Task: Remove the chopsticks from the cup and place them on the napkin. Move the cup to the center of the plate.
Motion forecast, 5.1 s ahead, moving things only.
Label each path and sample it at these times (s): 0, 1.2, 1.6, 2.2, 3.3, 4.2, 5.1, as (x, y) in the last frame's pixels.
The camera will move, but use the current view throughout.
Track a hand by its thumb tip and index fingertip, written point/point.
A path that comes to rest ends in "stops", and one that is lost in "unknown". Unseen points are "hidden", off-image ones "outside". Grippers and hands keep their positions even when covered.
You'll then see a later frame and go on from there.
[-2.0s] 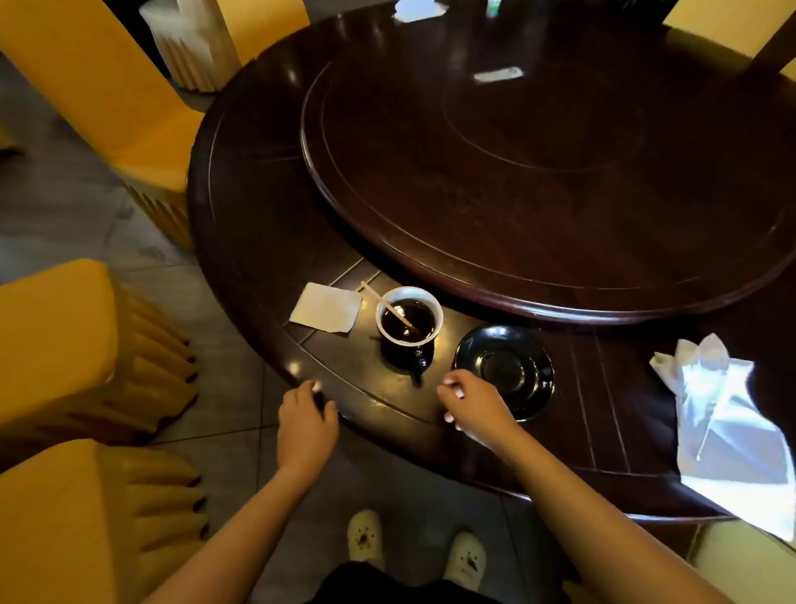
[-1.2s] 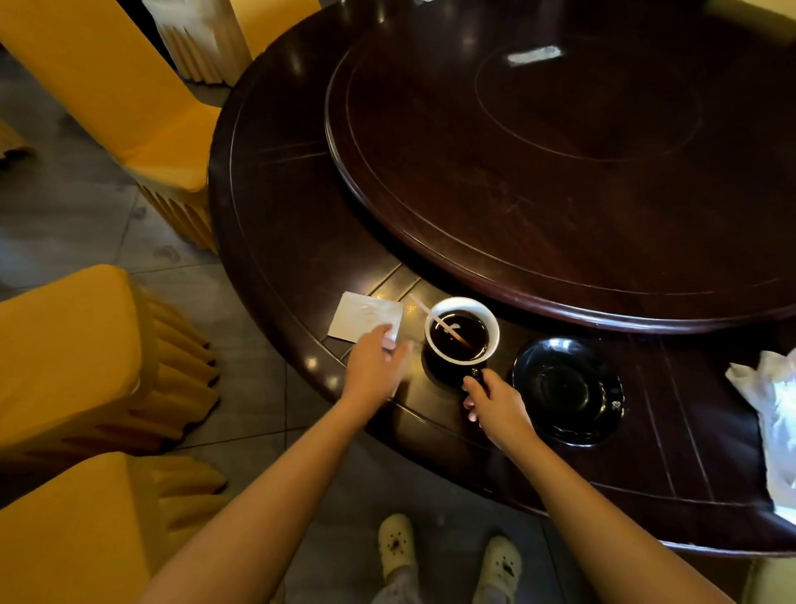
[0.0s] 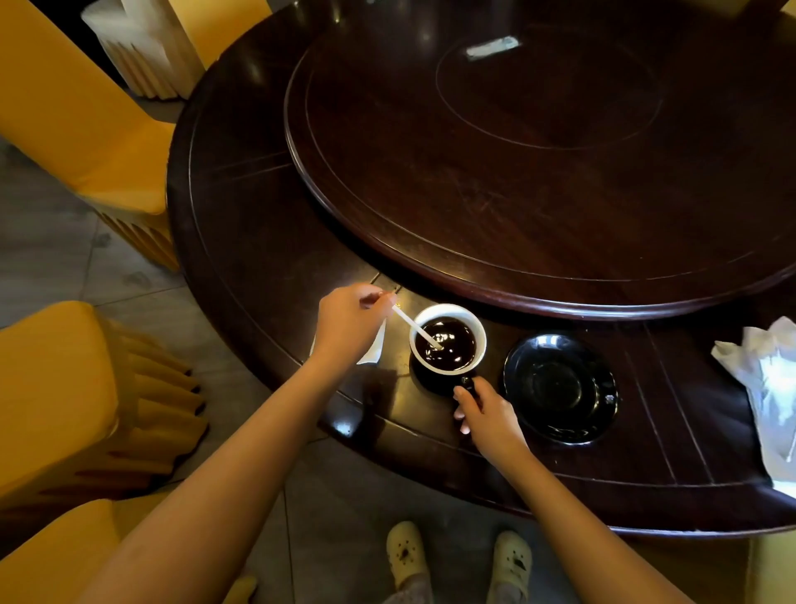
wooden stir stick: (412, 324) (330, 337) (338, 353) (340, 357) stops
black cup with white interior: (448, 349) (447, 348) (446, 348) (447, 347) (505, 338) (565, 381) (563, 381)
left hand: (390, 292)/(394, 306) (304, 368)/(319, 378) (325, 384)/(330, 402) (337, 390)/(326, 406) (441, 411)/(419, 382) (467, 412)/(437, 384) (508, 419)/(477, 387)
right hand: (457, 388)/(455, 395) (456, 387)/(453, 395) (456, 387)/(454, 385) (459, 386)/(464, 376) (538, 368)/(540, 389) (611, 399)/(626, 417) (617, 387)/(603, 387)

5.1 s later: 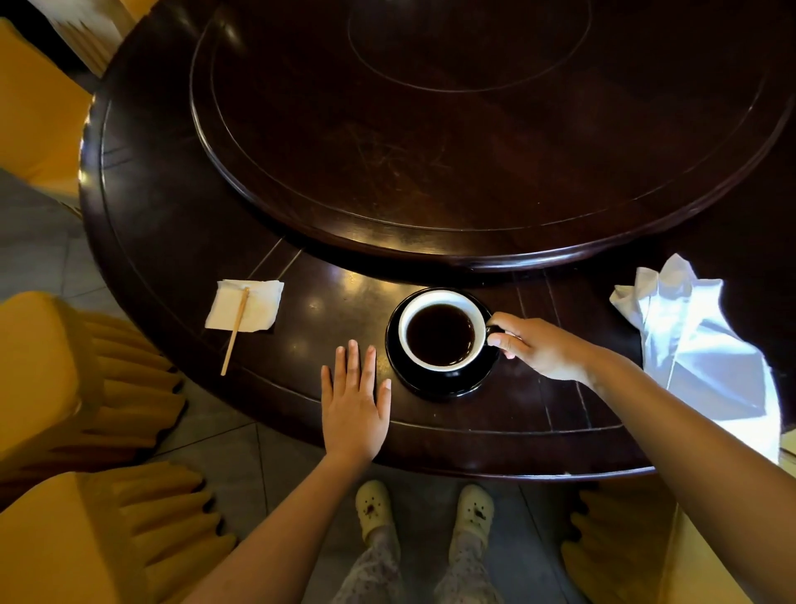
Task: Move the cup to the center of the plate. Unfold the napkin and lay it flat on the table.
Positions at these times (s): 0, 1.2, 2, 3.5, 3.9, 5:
white cloth napkin: (700, 355) (700, 355) (647, 390) outside outside outside
left hand: (386, 376)/(368, 348) (390, 395)/(375, 354) (602, 416)/(585, 386) (660, 219)/(655, 226) (767, 139)/(747, 162) outside/(722, 68)
right hand: (489, 338)/(479, 339) (586, 319)/(590, 310) (691, 365)/(681, 361) outside outside outside

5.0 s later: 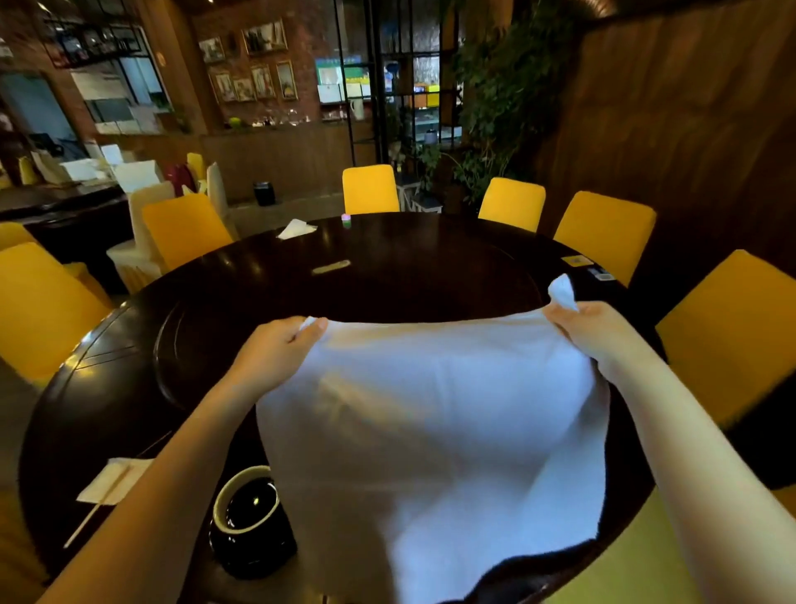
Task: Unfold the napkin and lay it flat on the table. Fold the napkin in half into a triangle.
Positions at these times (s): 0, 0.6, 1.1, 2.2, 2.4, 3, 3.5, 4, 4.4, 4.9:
white cloth napkin: (435, 442) (434, 458) (425, 461) (430, 467) (430, 467) (430, 467) (431, 468) (424, 467) (415, 459) (376, 440)
left hand: (322, 317)/(307, 350) (326, 369)/(328, 383) (392, 404)/(381, 388) (393, 509)/(383, 483) (379, 524)/(371, 492) (418, 533)/(409, 511) (476, 573)/(460, 532) (499, 506)/(499, 523) (408, 433)/(406, 438) (317, 399)/(322, 404)
right hand: (547, 303)/(552, 329) (496, 351)/(501, 361) (394, 401)/(394, 390) (462, 492)/(462, 463) (498, 497)/(497, 463) (553, 523)/(558, 499) (566, 503)/(555, 487) (506, 463)/(505, 460) (418, 397)/(418, 398) (331, 363)/(332, 366)

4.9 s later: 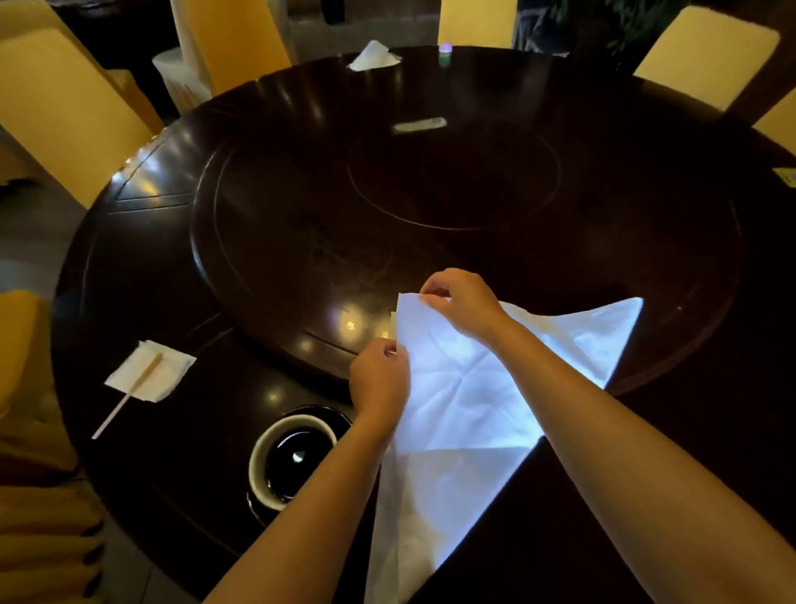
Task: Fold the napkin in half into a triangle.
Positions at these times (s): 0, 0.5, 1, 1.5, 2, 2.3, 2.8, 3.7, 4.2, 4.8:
white cloth napkin: (466, 411) (458, 405) (473, 395) (512, 401) (601, 480) (652, 504) (654, 520) (654, 520) (655, 540) (639, 537)
left hand: (395, 343)/(400, 349) (385, 339)/(390, 333) (397, 315)/(401, 318) (437, 312)/(432, 313) (561, 347)/(557, 357) (612, 444)/(607, 413) (564, 527)/(543, 480) (422, 578)/(451, 540) outside (550, 441)/(548, 445)
right hand: (421, 293)/(421, 294) (413, 307)/(415, 306) (606, 335)/(638, 334) (679, 348)/(682, 363) outside outside (685, 515)/(689, 464) (545, 594)/(540, 524) outside/(567, 586) outside

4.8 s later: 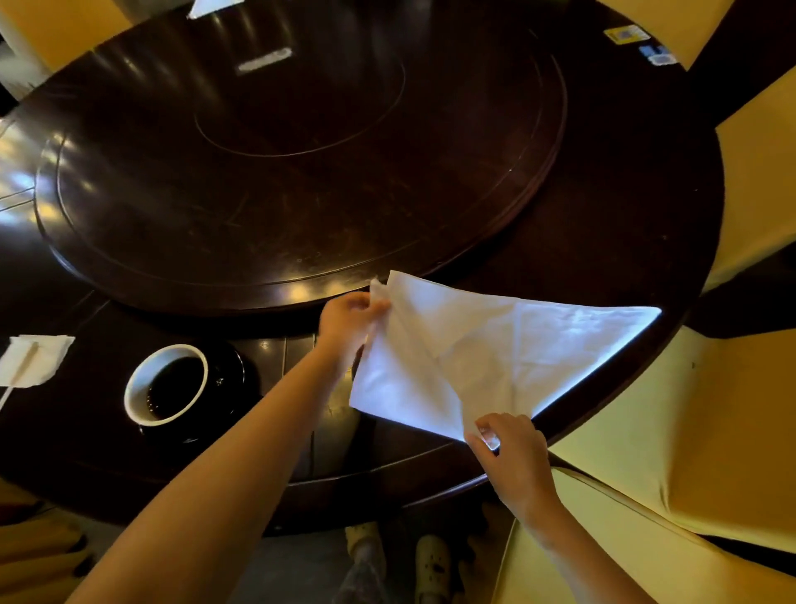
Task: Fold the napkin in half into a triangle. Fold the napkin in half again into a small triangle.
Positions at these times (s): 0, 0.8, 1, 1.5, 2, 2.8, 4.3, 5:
white cloth napkin: (473, 355) (474, 354) (468, 373) (456, 394) (457, 402) (448, 404) (419, 429) (423, 426)
left hand: (389, 301)/(389, 306) (387, 323)/(384, 322) (378, 355)/(377, 359) (366, 414)/(362, 389) (393, 422)/(383, 389) (427, 408)/(420, 369) (335, 370)/(347, 356) (390, 383)/(383, 356)
right hand: (470, 430)/(474, 438) (484, 418)/(490, 431) (492, 429)/(501, 445) (461, 444)/(459, 418) (520, 426)/(529, 380) (501, 325)/(504, 322) (529, 428)/(522, 425) (502, 389)/(511, 355)

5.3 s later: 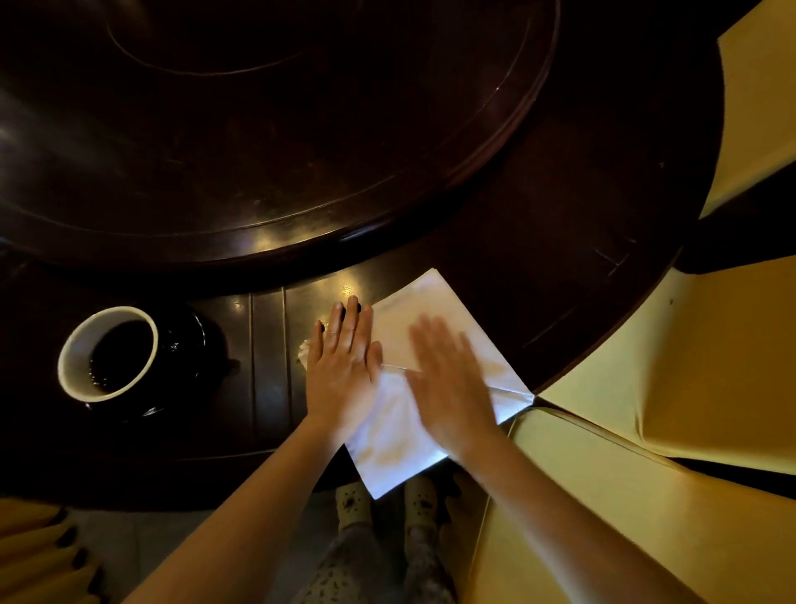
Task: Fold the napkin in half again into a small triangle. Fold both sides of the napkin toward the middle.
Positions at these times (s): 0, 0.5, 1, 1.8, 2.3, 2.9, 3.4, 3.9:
white cloth napkin: (404, 380) (404, 380) (423, 388) (387, 347) stops
left hand: (373, 338)/(364, 311) (380, 337)/(366, 304) (427, 283)/(449, 267) (304, 320)/(308, 322) (309, 331)/(304, 328) (366, 431)/(365, 429) (380, 440)/(379, 440) (302, 318)/(303, 324)
right hand: (411, 362)/(421, 327) (535, 373)/(563, 330) (441, 440)/(443, 457) (475, 305)/(477, 304) (473, 345)/(495, 321) (391, 448)/(392, 436) (380, 450)/(385, 429) (489, 332)/(495, 329)

